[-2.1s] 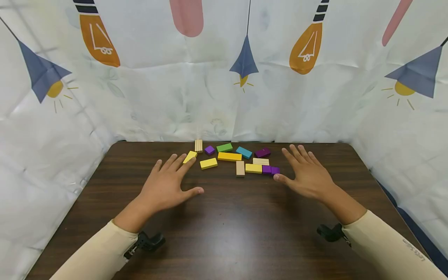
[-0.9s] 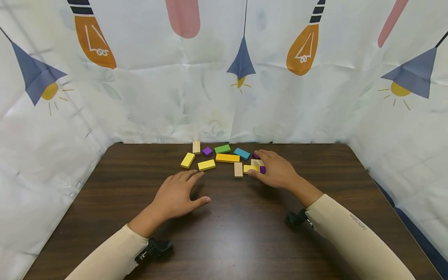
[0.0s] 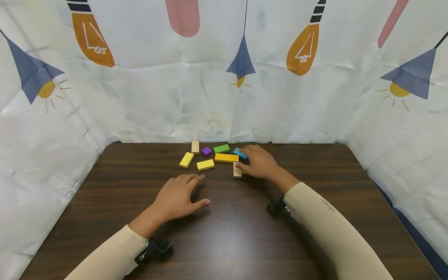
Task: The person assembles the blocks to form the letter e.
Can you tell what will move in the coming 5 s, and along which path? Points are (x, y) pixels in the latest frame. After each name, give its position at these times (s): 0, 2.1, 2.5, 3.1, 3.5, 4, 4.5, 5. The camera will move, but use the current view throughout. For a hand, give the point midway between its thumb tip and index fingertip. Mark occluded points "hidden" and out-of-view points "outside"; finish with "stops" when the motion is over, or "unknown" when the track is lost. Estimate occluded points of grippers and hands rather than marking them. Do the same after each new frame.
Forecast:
long orange-yellow block: (226, 158) (230, 158) (235, 167) (244, 183) (244, 190) (243, 199) (239, 204) (233, 199)
left hand: (195, 190) (199, 194) (203, 195) (205, 198) (208, 200) (211, 202) (216, 205) (216, 203)

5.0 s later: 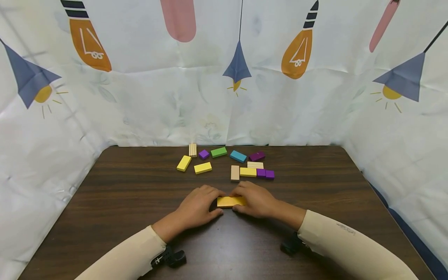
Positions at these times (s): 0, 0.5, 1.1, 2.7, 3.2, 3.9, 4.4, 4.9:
dark purple rectangular block: (257, 156) (257, 156) (257, 156) (257, 156) (253, 156) (260, 157) (259, 168) (257, 182)
right hand: (221, 205) (217, 204) (230, 184) unknown

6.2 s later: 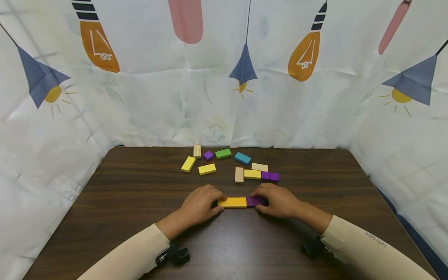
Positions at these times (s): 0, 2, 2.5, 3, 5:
right hand: (243, 205) (242, 177) stops

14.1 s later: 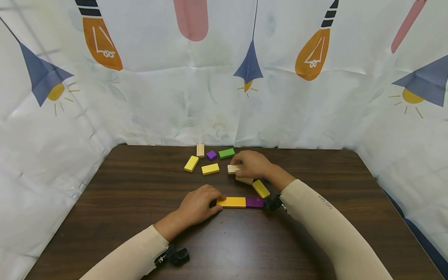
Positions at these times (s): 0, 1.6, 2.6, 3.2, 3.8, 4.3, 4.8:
pale striped wooden block: (234, 169) (225, 177) stops
left hand: (213, 206) (213, 207) (213, 206) (213, 206) (213, 201) (201, 176) (200, 171)
right hand: (223, 170) (212, 179) (235, 184) (237, 209) stops

